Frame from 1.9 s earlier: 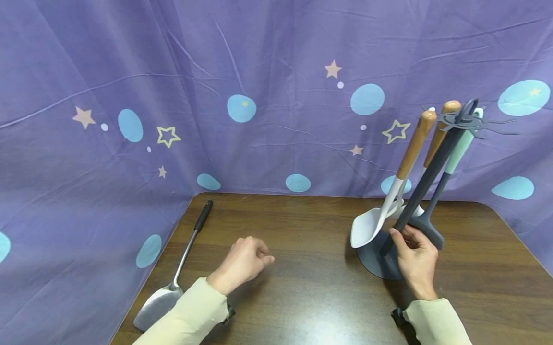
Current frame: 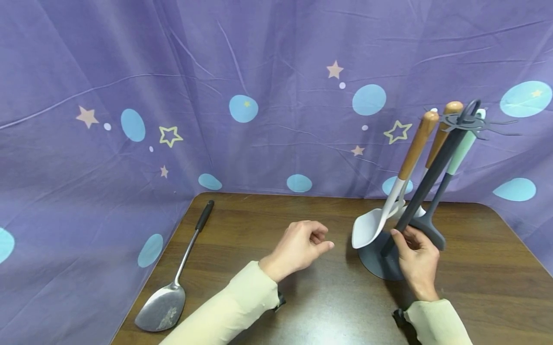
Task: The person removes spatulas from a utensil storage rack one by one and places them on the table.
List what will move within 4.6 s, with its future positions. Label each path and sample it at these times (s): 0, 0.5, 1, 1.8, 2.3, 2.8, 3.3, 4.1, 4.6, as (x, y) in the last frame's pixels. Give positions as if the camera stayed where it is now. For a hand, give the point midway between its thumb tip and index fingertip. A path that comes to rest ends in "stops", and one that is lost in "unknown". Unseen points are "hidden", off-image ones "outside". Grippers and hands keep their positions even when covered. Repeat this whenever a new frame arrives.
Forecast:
white spatula with wooden handle: (396, 191) (396, 191) (396, 191) (396, 191) (398, 191) (407, 198) (407, 199) (403, 200) (402, 201)
left hand: (324, 239) (345, 229) (364, 218) (385, 204) (385, 203) (394, 218) (397, 219) (390, 221) (389, 225)

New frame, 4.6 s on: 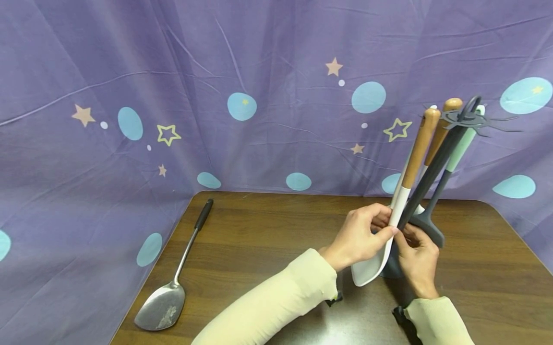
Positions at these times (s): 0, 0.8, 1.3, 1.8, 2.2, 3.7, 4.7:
white spatula with wooden handle: (402, 199) (398, 207) (399, 208) (399, 210) (399, 209) (385, 218) (353, 222)

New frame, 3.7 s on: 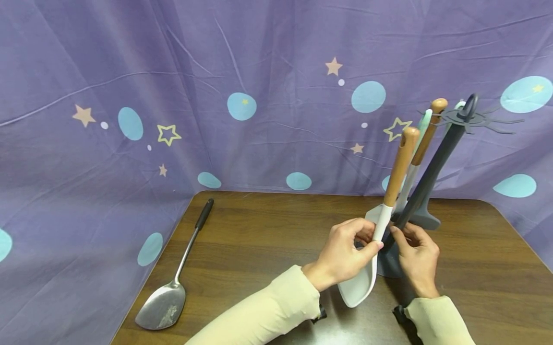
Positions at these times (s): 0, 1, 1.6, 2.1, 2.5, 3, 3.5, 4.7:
white spatula with wooden handle: (385, 218) (353, 221) (337, 227) (324, 230) (316, 234) (305, 235) (293, 238) (269, 237)
left hand: (375, 239) (347, 239) (331, 243) (318, 246) (310, 249) (297, 249) (287, 249) (263, 246)

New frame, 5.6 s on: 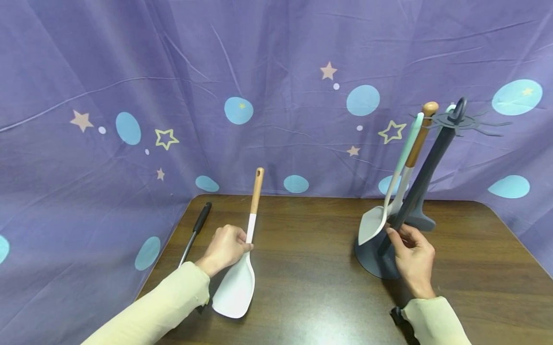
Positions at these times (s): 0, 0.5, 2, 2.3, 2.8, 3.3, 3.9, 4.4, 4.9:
white spatula with wooden handle: (250, 237) (245, 235) (236, 236) (234, 237) stops
left hand: (244, 245) (239, 243) (228, 243) (226, 244) (225, 245) (224, 244) stops

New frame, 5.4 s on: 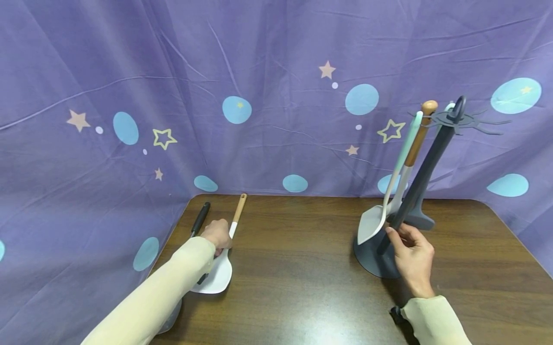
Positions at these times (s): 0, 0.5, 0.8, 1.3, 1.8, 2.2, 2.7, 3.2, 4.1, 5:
left hand: (219, 244) (219, 243) (225, 237) (242, 238) (254, 247) (265, 250) (275, 254) (293, 256) (327, 246) (362, 219)

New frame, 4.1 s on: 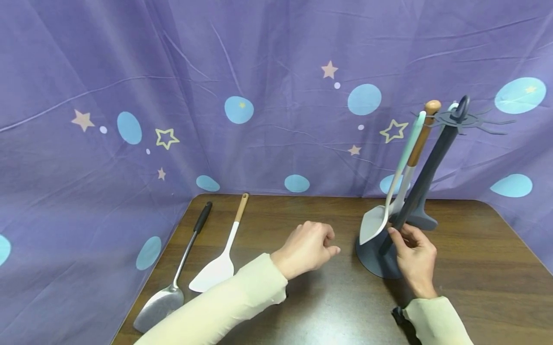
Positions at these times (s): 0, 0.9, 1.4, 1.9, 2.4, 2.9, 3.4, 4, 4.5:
gray spatula with mint handle: (395, 181) (395, 181) (395, 181) (395, 183) (393, 188) (392, 195) (395, 209) stops
left hand: (329, 245) (365, 219) (379, 196) (394, 178) (392, 181) (393, 188) (395, 200) stops

